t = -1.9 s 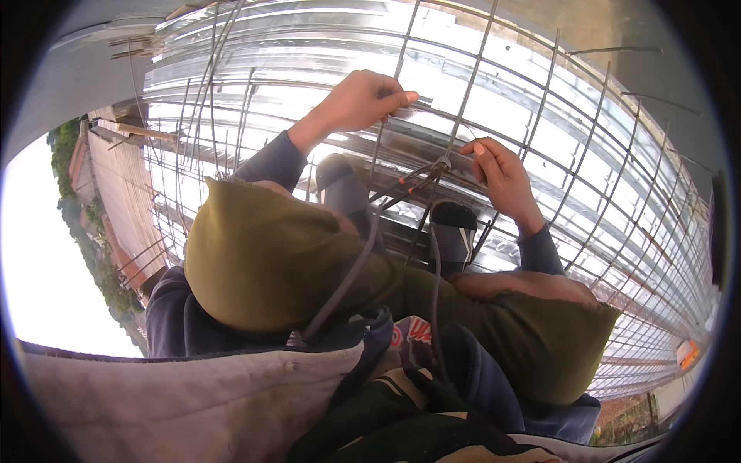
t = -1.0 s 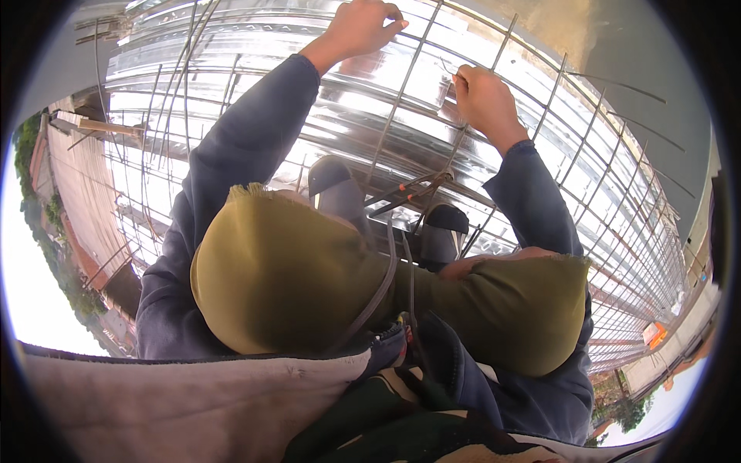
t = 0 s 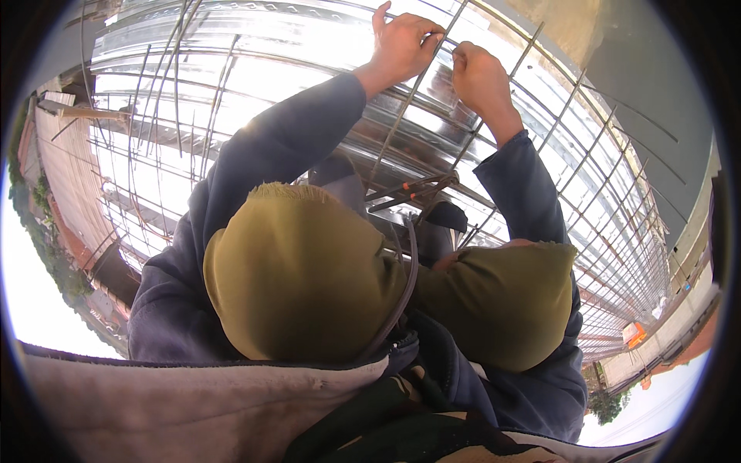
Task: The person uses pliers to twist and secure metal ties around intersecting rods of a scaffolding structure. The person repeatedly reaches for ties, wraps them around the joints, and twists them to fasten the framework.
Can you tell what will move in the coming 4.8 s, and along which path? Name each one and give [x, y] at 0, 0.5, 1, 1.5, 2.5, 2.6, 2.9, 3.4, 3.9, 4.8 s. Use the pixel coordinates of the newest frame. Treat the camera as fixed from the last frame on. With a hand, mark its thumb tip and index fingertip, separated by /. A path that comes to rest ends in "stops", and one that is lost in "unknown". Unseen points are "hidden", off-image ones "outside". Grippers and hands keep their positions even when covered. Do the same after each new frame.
metal pliers with orange marks: [419, 189] [419, 189] [419, 189] [419, 189] [427, 190] [426, 189] [438, 177] [482, 149] [498, 90] [488, 31]
left hand: [440, 38]/[442, 35] [439, 50]/[431, 28] [438, 46]/[439, 35] [444, 37]/[439, 39] [442, 54]/[439, 37] [441, 62]/[438, 46] [423, 188]/[425, 173] [490, 129]/[486, 122] [429, 67]/[427, 58] [453, 23]/[460, 20]
right hand: [457, 56]/[457, 56] [459, 54]/[460, 52] [450, 37]/[450, 37] [469, 47]/[473, 46] [432, 199]/[438, 203] [430, 194]/[435, 198] [441, 175]/[441, 174] [469, 159]/[474, 128] [520, 117]/[527, 116] [504, 42]/[504, 28]

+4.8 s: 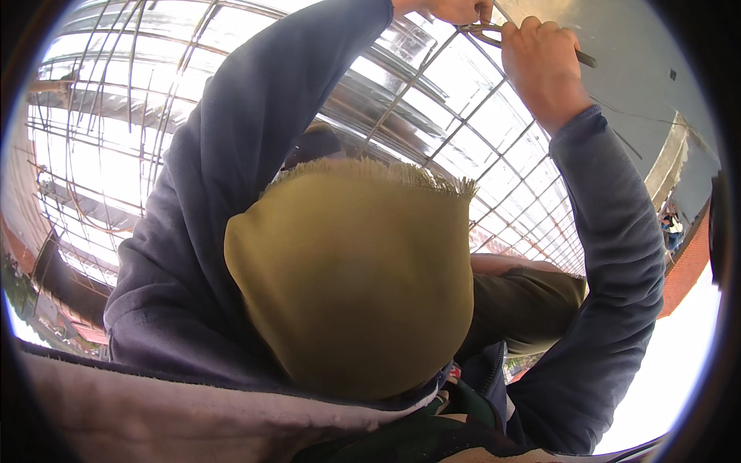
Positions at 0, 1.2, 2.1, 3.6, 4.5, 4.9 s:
metal pliers with orange marks: [515, 42] [517, 58] [541, 68] [494, 67] [269, 60] [291, 182]
left hand: [473, 19]/[477, 16] [522, 66]/[532, 54] [538, 75]/[538, 61] [411, 69]/[405, 52] unknown
right hand: [524, 54]/[527, 41] [543, 91]/[550, 88] [563, 77]/[561, 66] [503, 86]/[508, 87] [284, 69]/[286, 73] [310, 187]/[302, 163]

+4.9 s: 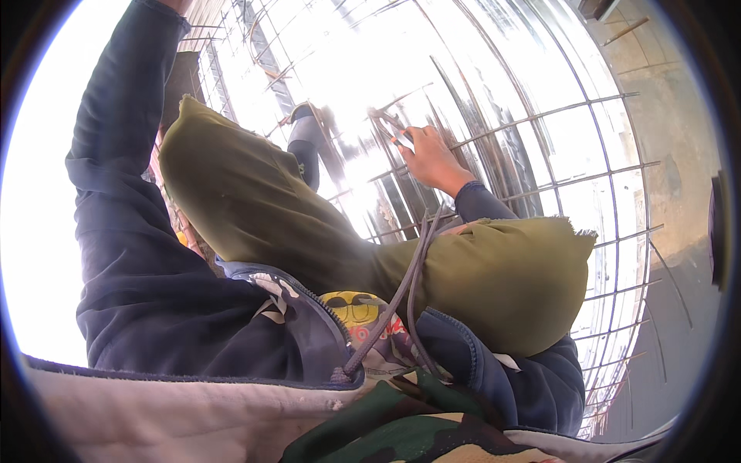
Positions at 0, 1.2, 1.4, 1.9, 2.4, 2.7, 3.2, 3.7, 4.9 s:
thin wire tie: hidden [577, 9] [630, 281] [562, 55] [471, 84] [471, 66] [466, 70] [476, 70] [480, 73]
long steel rebar rod: hidden [363, 31] [352, 30] [427, 13] [447, 87] [455, 80] [459, 82] [466, 79] [448, 91]
right hand: [405, 142]/[414, 128] [559, 37]/[543, 48] [600, 285]/[584, 264] [550, 70]/[546, 68] [464, 86]/[475, 99] [469, 68]/[478, 81] [466, 71]/[476, 84] [476, 71]/[481, 84] [480, 71]/[482, 86]

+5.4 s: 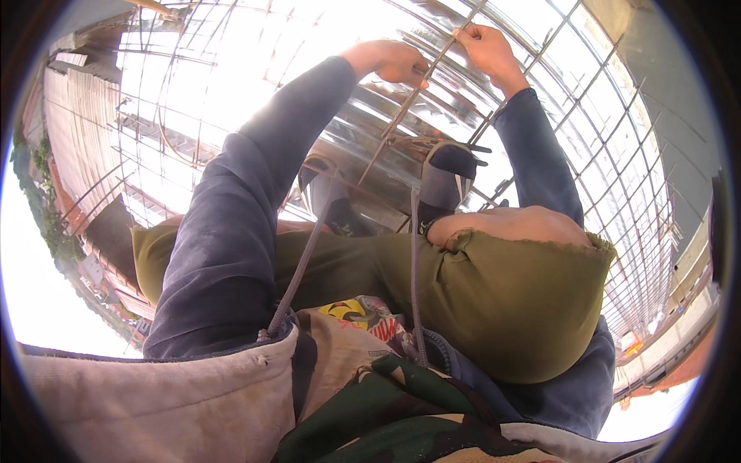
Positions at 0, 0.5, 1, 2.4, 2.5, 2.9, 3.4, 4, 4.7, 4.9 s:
long steel rebar rod: [435, 63] [439, 62] [449, 39] [431, 61] [433, 61] [434, 60] [435, 62] [435, 62] [441, 47] [438, 51]

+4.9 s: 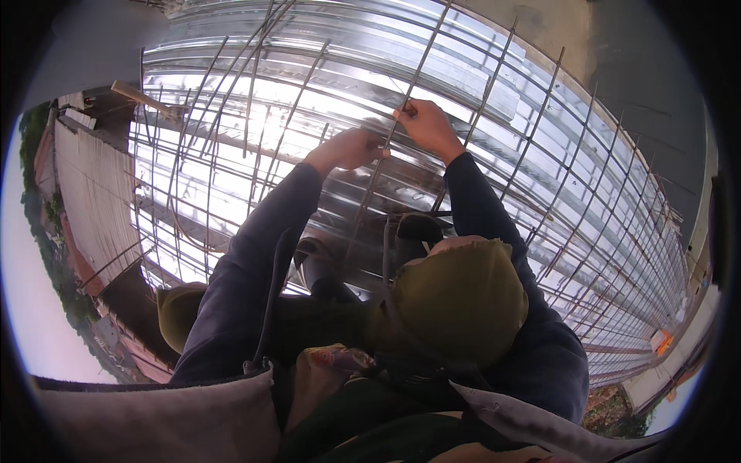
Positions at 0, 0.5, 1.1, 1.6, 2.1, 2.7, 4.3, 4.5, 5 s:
thin wire tie: [399, 98] [437, 106] [414, 110] [407, 113] [405, 117] [394, 129] [403, 131] [404, 129] [412, 126]
long steel rebar rod: [393, 130] [390, 130] [393, 127] [388, 130] [384, 134] [372, 138] [374, 145] [375, 143] [381, 139]
left hand: [388, 154]/[382, 150] [399, 130]/[392, 122] [402, 129]/[388, 119] [398, 125]/[391, 117] [398, 127]/[399, 119] [395, 133]/[398, 124] [400, 132]/[405, 121] [399, 131]/[405, 120] [398, 128]/[397, 107]
right hand: [396, 114]/[406, 117] [456, 120]/[454, 116] [440, 114]/[420, 105] [427, 113]/[413, 104] [415, 117]/[416, 113] [396, 136]/[400, 135] [405, 139]/[405, 132] [407, 138]/[406, 132] [425, 134]/[419, 127]

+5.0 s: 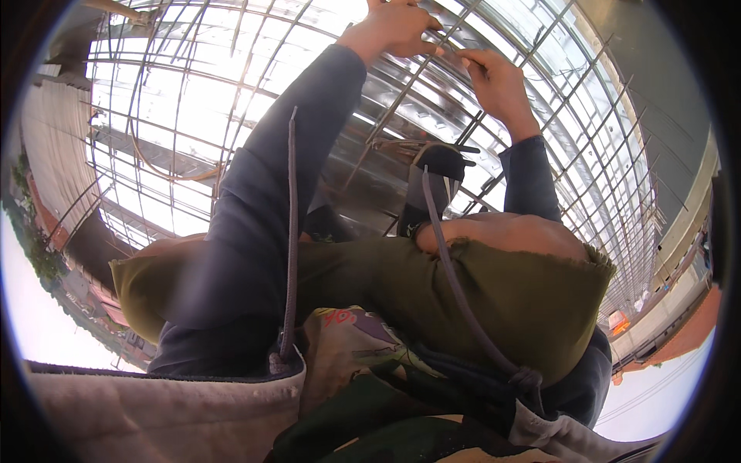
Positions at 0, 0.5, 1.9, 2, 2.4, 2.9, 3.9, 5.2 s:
metal pliers with orange marks: [419, 148] [419, 148] [419, 148] [419, 148] [419, 148] [419, 148] [419, 148] [500, 146]
thin wire tie: [449, 50] [439, 52] [435, 44] [434, 43] [439, 41] [454, 32] [415, 61] [427, 54]
long steel rebar rod: [435, 51] [435, 51] [435, 51] [435, 51] [435, 51] [435, 51] [408, 79] [421, 66]
left hand: [434, 48]/[434, 26] [427, 43]/[427, 33] [434, 31]/[432, 28] [424, 37]/[428, 29] [437, 52]/[436, 41] [440, 50]/[443, 41] [418, 64]/[406, 49] [428, 68]/[419, 54]
right hand: [468, 62]/[461, 53] [458, 64]/[450, 54] [441, 57]/[437, 54] [444, 56]/[439, 52] [449, 41]/[449, 38] [472, 29]/[475, 27] [468, 164]/[455, 143] [500, 161]/[500, 154]

